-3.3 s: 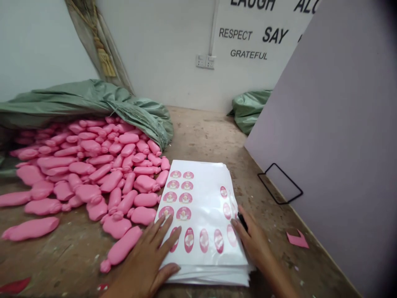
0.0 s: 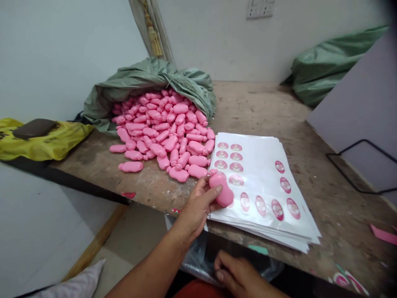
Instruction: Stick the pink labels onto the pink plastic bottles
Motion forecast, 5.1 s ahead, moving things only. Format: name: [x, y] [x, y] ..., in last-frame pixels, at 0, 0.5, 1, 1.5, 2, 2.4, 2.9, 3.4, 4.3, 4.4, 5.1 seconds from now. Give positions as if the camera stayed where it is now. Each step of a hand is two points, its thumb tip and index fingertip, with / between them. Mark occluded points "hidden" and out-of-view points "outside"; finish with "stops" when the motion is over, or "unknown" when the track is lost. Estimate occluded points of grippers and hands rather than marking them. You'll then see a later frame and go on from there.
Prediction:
small black peeling tool: hidden hidden [262, 202] [262, 202] [246, 199] [245, 198] [244, 197] [243, 199] [251, 196] stops
pink plastic bottle: [221, 189] [220, 188] [239, 205] [218, 182] [218, 180] [217, 181] [217, 181] [215, 181] [229, 201] stops
pink oval label: [244, 202] [244, 202] [244, 202] [244, 202] [244, 202] [244, 202] [244, 202] [231, 203] [235, 208] stops
left hand: [221, 186]/[218, 176] [225, 192]/[220, 177] [238, 213]/[243, 198] [226, 190]/[222, 182] [225, 183]/[221, 177] [224, 180]/[220, 176] [224, 180]/[220, 172] [221, 178]/[219, 173] [219, 181]/[235, 180] [219, 182]/[234, 180] [221, 186]/[233, 182]
right hand: [219, 277]/[219, 279] [227, 279]/[225, 284] [261, 201]/[256, 203] [257, 201]/[253, 200] [243, 198]/[241, 198] [243, 198]/[242, 199] [241, 196]/[240, 198] [236, 195]/[244, 200] [241, 193]/[240, 188] [240, 193]/[240, 189] [240, 193]/[239, 191]

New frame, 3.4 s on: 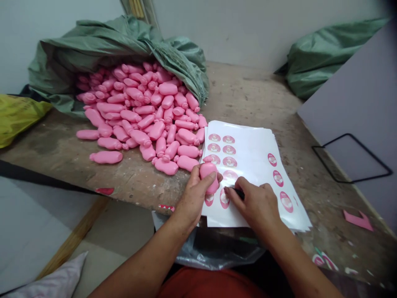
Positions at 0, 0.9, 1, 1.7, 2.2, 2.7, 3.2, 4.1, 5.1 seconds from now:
small black peeling tool: [236, 193] [249, 193] [249, 193] [248, 193] [246, 193] [248, 197] [263, 190] [258, 198] [255, 197]
pink plastic bottle: [209, 176] [226, 200] [226, 200] [227, 201] [224, 199] [227, 204] [230, 270] hidden hidden
pink plastic bottle: [187, 163] [187, 163] [187, 163] [187, 163] [187, 163] [187, 163] [187, 163] [198, 166] [228, 185]
pink oval label: [225, 199] [234, 208] [233, 208] [231, 205] [228, 207] [232, 211] hidden hidden hidden
left hand: [216, 173]/[213, 167] [215, 177]/[232, 176] [215, 179]/[231, 175] [218, 183]/[229, 177] [230, 193]/[230, 178] [244, 231]/[233, 182] [224, 274]/[242, 269] [194, 169]/[204, 157] [235, 192]/[233, 179]
right hand: [230, 189]/[237, 194] [239, 191]/[236, 183] [238, 191]/[236, 185] [237, 190]/[235, 187] [234, 191]/[232, 187] [234, 196]/[238, 192] [266, 193]/[259, 196] [253, 196]/[249, 195] [250, 195]/[251, 196]

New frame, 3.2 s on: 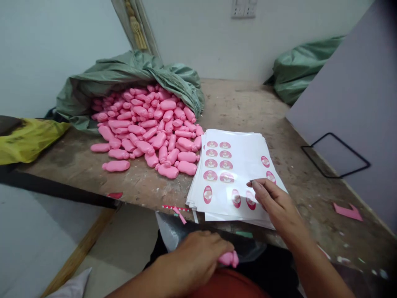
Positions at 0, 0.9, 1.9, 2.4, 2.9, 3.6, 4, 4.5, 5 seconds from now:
small black peeling tool: [251, 185] [250, 194] [249, 194] [246, 194] [250, 190] [241, 191] [241, 191] [241, 192] [241, 196]
pink plastic bottle: [187, 168] [196, 168] [221, 182] [218, 183] [218, 189] [221, 199] [221, 199] [222, 198] [219, 208]
pink oval label: [236, 198] [236, 198] [236, 198] [237, 198] [235, 200] [225, 201] [224, 201] [223, 198] [221, 212]
left hand: [221, 262]/[238, 257] [192, 171]/[201, 160] [227, 187]/[226, 178] [227, 181]/[221, 174] [221, 179]/[224, 173] [210, 177]/[228, 180] [215, 181]/[229, 182] [234, 205]/[233, 185] [228, 231]/[230, 196]
right hand: [253, 186]/[249, 190] [245, 193]/[244, 193] [243, 192]/[246, 194] [239, 191]/[246, 194] [240, 187]/[239, 186] [229, 189]/[232, 190] [230, 188]/[231, 189] [230, 189]/[231, 189] [227, 198]/[232, 198]

